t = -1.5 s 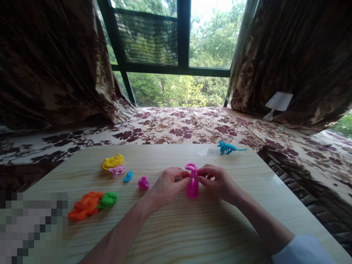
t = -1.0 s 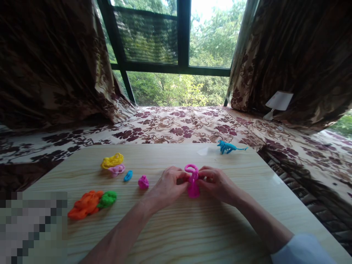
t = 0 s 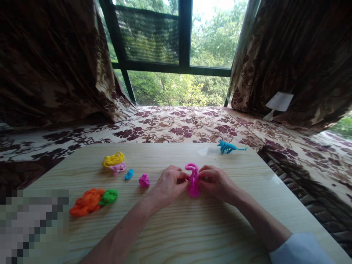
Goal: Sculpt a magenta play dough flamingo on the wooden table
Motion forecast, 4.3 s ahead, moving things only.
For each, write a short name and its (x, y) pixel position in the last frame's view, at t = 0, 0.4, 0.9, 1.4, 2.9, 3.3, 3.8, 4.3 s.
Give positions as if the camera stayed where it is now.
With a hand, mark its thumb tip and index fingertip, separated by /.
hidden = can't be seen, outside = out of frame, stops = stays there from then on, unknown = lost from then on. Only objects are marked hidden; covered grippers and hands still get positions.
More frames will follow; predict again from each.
magenta play dough flamingo figure: (194, 181) (194, 181) (193, 173) (195, 180) (193, 182) (194, 182) (196, 187) (195, 185)
left hand: (189, 182)/(193, 183) (195, 191)/(192, 183) (191, 176)/(192, 171) (194, 180)/(196, 177) (196, 182)/(200, 182) (194, 180)/(196, 183) (197, 183)/(199, 188) (196, 183)/(199, 184)
right hand: (199, 183)/(196, 184) (199, 184)/(198, 184) (197, 179)/(194, 177) (205, 169)/(199, 158) (201, 176)/(197, 178) (202, 177)/(197, 183) (200, 181)/(201, 187) (202, 184)/(195, 182)

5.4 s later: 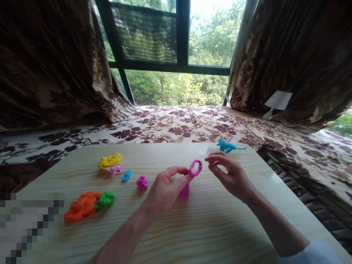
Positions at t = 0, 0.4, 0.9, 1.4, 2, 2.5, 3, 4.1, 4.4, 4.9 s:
magenta play dough flamingo figure: (189, 179) (191, 178) (190, 182) (190, 175) (188, 179) (188, 177) (185, 176) (193, 189) stops
left hand: (192, 177)/(191, 173) (193, 178)/(193, 174) (190, 177)/(194, 172) (191, 178)/(193, 168) (188, 175)/(192, 172) (187, 175)/(191, 167) (191, 179)/(191, 169) (193, 176)/(198, 176) (190, 178)/(193, 182) (188, 175)/(192, 178)
right hand: (211, 168)/(205, 162) (201, 179)/(196, 175) (206, 171)/(201, 161) (203, 173)/(199, 168) (202, 174)/(198, 169) (206, 168)/(199, 164) (203, 172)/(199, 164) (202, 174)/(197, 167) (202, 173)/(197, 167) (196, 190)/(192, 191)

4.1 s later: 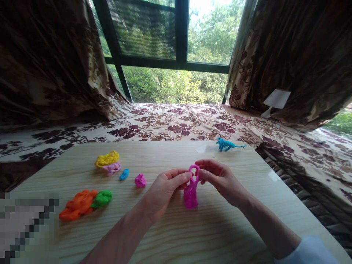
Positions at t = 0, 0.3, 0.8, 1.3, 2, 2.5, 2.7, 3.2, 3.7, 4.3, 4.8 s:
magenta play dough flamingo figure: (192, 187) (192, 187) (190, 186) (190, 188) (192, 180) (189, 177) stops
left hand: (192, 174)/(197, 174) (190, 176)/(192, 180) (187, 173)/(191, 176) (187, 177)/(191, 183) (190, 186)/(193, 180) (190, 185)/(190, 182) (189, 186)/(189, 181) (189, 186)/(190, 182) (188, 187)/(189, 183) (186, 187)/(190, 187) (185, 187)/(188, 187)
right hand: (201, 171)/(196, 165) (201, 171)/(196, 165) (195, 188)/(191, 189) (196, 185)/(193, 188) (198, 182)/(195, 180) (203, 188)/(194, 189) (202, 193)/(194, 191) (204, 193)/(194, 189) (207, 193)/(193, 188) (209, 194)/(198, 192) (210, 200)/(193, 196)

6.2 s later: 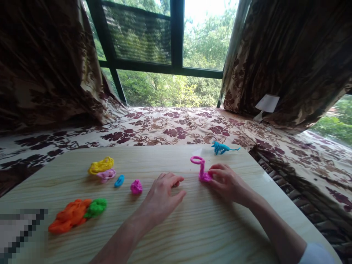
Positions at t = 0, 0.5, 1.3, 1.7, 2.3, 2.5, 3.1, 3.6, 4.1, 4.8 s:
magenta play dough flamingo figure: (202, 170) (202, 172) (200, 184) (200, 184) (201, 185) stops
left hand: (183, 191)/(186, 181) (185, 189)/(188, 183) (199, 186)/(203, 180) (199, 184)/(206, 179) (200, 184)/(205, 180) (200, 184)/(204, 178) (199, 183)/(202, 181) (202, 182)/(204, 176) (205, 181)/(205, 180) (203, 181)/(203, 181)
right hand: (209, 181)/(207, 177) (211, 181)/(211, 180) (204, 186)/(199, 184) (203, 185)/(198, 179) (205, 185)/(200, 182) (204, 184)/(199, 182) (205, 184)/(202, 184) (205, 181)/(202, 180) (208, 182)/(202, 180) (210, 180)/(205, 182)

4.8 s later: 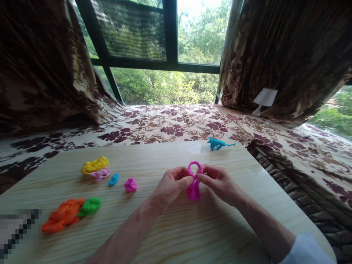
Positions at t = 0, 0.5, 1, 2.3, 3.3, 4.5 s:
left hand: (194, 177)/(195, 177) (190, 172)/(194, 170) (190, 174)/(190, 171) (189, 176)/(190, 176) (194, 185)/(196, 171) (196, 184)/(193, 171)

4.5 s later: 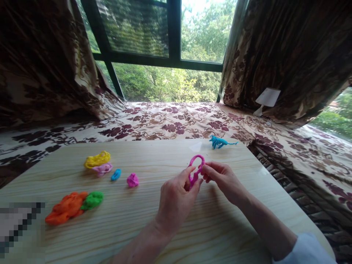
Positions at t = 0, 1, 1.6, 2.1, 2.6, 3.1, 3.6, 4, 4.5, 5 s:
magenta play dough flamingo figure: (196, 174) (197, 171) (197, 170) (198, 172) (196, 172) (194, 171) (191, 172) (189, 175) (190, 174) (185, 178)
left hand: (199, 181)/(196, 168) (200, 178)/(204, 178) (199, 180)/(200, 174) (194, 180)/(197, 174) (194, 180)/(196, 173) (191, 176)/(196, 171) (192, 176)/(194, 173) (188, 185)/(188, 164) (183, 182)/(188, 174) (181, 191)/(179, 180)
right hand: (205, 167)/(199, 171) (205, 168)/(199, 173) (204, 168)/(199, 172) (216, 158)/(204, 166) (210, 163)/(202, 167) (209, 163)/(201, 162) (203, 180)/(196, 171) (201, 181)/(197, 167) (213, 160)/(205, 157) (206, 181)/(200, 172)

